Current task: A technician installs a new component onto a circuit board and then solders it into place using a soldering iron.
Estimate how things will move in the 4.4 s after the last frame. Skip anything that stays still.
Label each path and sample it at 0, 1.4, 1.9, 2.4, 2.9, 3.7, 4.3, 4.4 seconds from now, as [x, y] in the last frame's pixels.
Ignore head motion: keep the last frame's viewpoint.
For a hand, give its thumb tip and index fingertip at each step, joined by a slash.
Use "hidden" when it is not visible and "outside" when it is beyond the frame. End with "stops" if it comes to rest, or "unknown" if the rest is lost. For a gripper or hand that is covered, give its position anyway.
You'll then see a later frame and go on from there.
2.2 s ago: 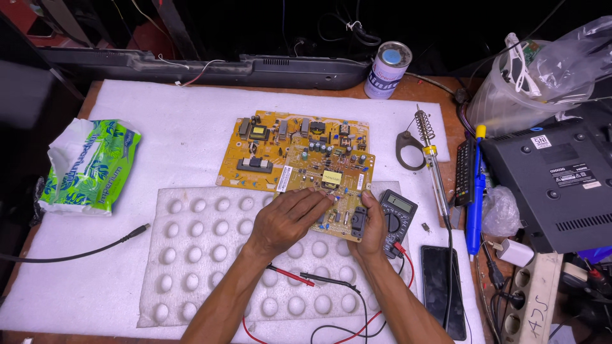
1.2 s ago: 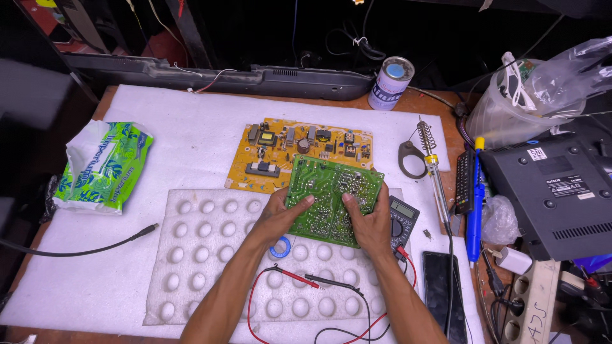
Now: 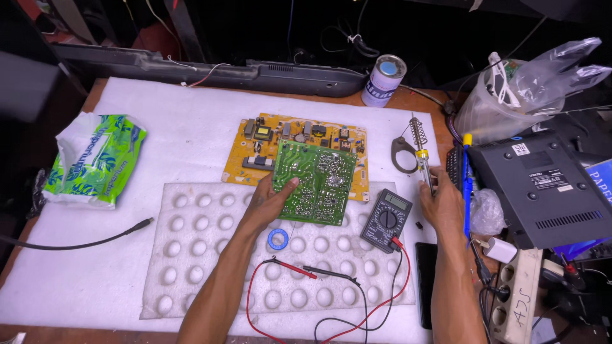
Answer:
small circuit board with green underside: [314, 183] [313, 184] [313, 185] [313, 185] [344, 184] [343, 225] [340, 233] [340, 234]
soldering iron with green and yellow handle: [423, 161] [341, 214] [342, 215] [346, 218] [406, 209] [430, 216] [430, 231] [430, 231]
left hand: [294, 182]/[291, 185] [295, 180]/[279, 170] [295, 180]/[287, 171] [296, 180]/[295, 175] [303, 211]/[321, 185] [340, 270]/[339, 246] [333, 263]/[332, 259] [331, 262]/[329, 260]
right hand: [421, 182]/[429, 168] [353, 238]/[358, 221] [353, 237]/[357, 221] [360, 241]/[362, 225] [400, 239]/[387, 244] [367, 246]/[389, 250] [365, 256]/[385, 259] [364, 256]/[384, 260]

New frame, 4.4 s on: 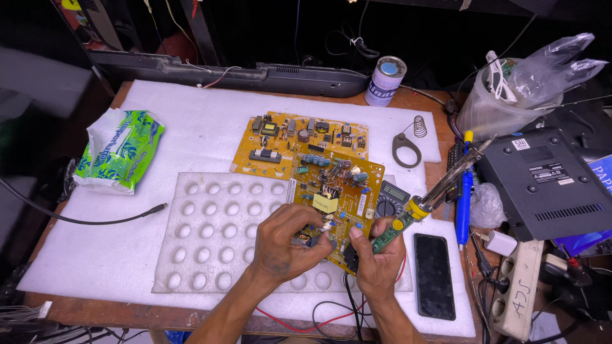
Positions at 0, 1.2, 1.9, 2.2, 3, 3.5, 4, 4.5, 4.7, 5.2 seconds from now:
small circuit board with green underside: [332, 207] [324, 199] [326, 187] [327, 185] [326, 186] [324, 185] [323, 194] [327, 203] stops
soldering iron with green and yellow handle: [417, 207] [407, 185] [402, 172] [404, 170] [405, 172] [397, 171] [406, 179] [420, 193] stops
left hand: [322, 231]/[319, 227] [306, 223]/[300, 193] [315, 210]/[311, 200] [315, 206]/[312, 197] [310, 208]/[309, 201] [306, 206]/[305, 197] [305, 202]/[302, 191] [310, 223]/[319, 222] [310, 226]/[319, 223] [326, 274]/[320, 226]
right hand: [355, 231]/[374, 235] [351, 223]/[374, 215] [334, 215]/[368, 195] [334, 211]/[371, 189] [329, 207]/[372, 189] [326, 208]/[364, 192] [342, 203]/[369, 196] [353, 222]/[378, 219] [350, 226]/[375, 218] [355, 224]/[379, 220]

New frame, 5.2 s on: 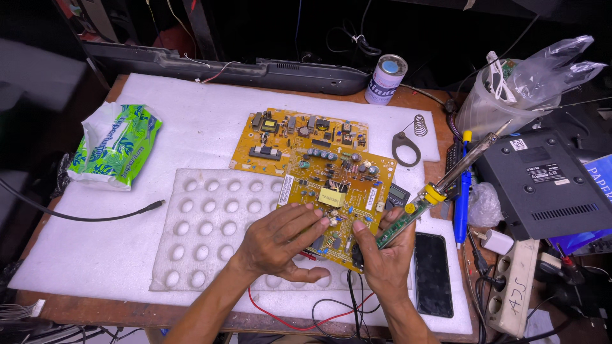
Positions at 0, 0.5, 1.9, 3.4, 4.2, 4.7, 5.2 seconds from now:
small circuit board with green underside: [332, 204] [329, 201] [302, 205] [333, 212] [331, 217] [336, 225] [325, 220]
soldering iron with green and yellow handle: [431, 194] [419, 187] [438, 175] [417, 158] stops
left hand: [330, 274]/[325, 225] [321, 228]/[332, 215] [293, 225]/[302, 216] [327, 237]/[336, 224] [328, 249]/[338, 235] [311, 225]/[330, 217] [322, 227]/[323, 215]
right hand: [359, 223]/[383, 220] [359, 219]/[382, 216] [433, 208]/[443, 183] [345, 239]/[339, 236] [350, 246]/[343, 245] [381, 273]/[368, 228] [342, 202]/[339, 179]

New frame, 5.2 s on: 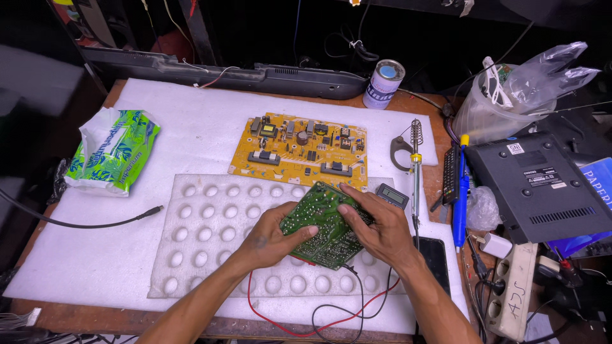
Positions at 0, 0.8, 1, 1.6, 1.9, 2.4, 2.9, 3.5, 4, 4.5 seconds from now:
small circuit board with green underside: [325, 226] [316, 208] [310, 198] [301, 193] stops
soldering iron with green and yellow handle: [417, 163] [417, 163] [416, 162] [436, 190] [342, 218] [331, 217] stops
left hand: [322, 232]/[323, 221] [295, 206]/[294, 201] [294, 195]/[293, 192] [285, 193]/[277, 182] [286, 194]/[276, 183] [286, 194]/[265, 186] [286, 194]/[263, 185] [287, 195]/[263, 184] [288, 195]/[288, 185] [288, 194]/[289, 186]
right hand: [342, 208]/[339, 185] [377, 166]/[383, 154] [405, 184]/[424, 178] [430, 214]/[445, 199] [355, 241]/[355, 220] [347, 239]/[345, 218] stops

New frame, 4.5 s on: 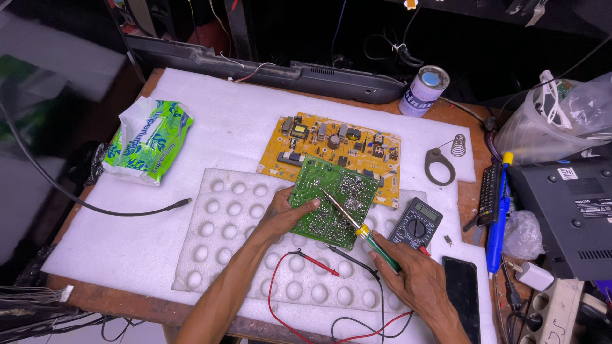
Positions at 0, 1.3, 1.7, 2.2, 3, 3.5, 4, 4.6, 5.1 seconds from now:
small circuit board with green underside: [333, 204] [342, 209] [341, 215] [335, 217] [271, 222] [245, 215] [249, 214] stops
soldering iron with green and yellow handle: [363, 232] [434, 213] [442, 217] [436, 217] [364, 220] [305, 243] [290, 233] [294, 235] [297, 236]
left hand: [319, 202]/[319, 193] [339, 228]/[343, 227] [340, 246]/[341, 244] [333, 245]/[336, 245] [250, 230]/[251, 209] [222, 217]/[210, 198] [229, 214]/[234, 199] [232, 217]/[236, 198] [227, 209]/[240, 203]
right hand: [376, 256]/[375, 232] [410, 245]/[402, 235] [375, 254]/[404, 247] [371, 254]/[400, 247] [348, 245]/[355, 250] [320, 258]/[321, 243] [304, 246]/[304, 229] [310, 249]/[309, 231] [312, 251]/[311, 231]

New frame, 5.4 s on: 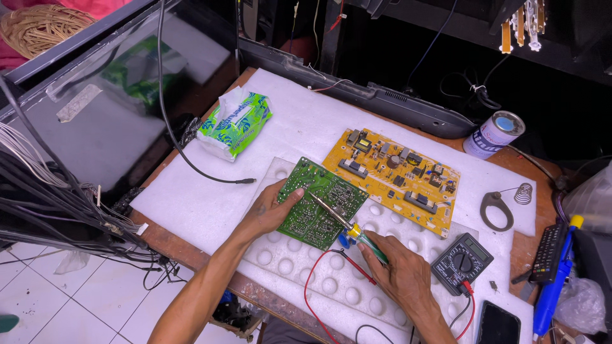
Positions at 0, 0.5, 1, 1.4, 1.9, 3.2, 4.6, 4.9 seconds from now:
small circuit board with green underside: [318, 203] [321, 205] [327, 207] [343, 205] [363, 207] [352, 208] [360, 207] [357, 206]
soldering iron with green and yellow handle: [354, 231] [365, 229] [402, 217] [405, 216] [426, 217] [418, 216] [426, 221] [424, 220]
small component with metal heatsink: hidden hidden [274, 200] [274, 200] [274, 200] [351, 210] [336, 204] [343, 208]
left hand: [302, 189]/[309, 189] [305, 190]/[311, 193] [339, 239]/[340, 233] [345, 261]/[346, 242] [274, 215]/[267, 191] [335, 211]/[340, 209] [327, 211]/[328, 203] [333, 209]/[337, 203]
right hand: [363, 249]/[366, 232] [371, 247]/[376, 232] [382, 252]/[380, 241] [367, 236]/[382, 231] [386, 233]/[402, 231] [383, 232]/[395, 229] [393, 234]/[406, 233] [392, 235]/[403, 234]

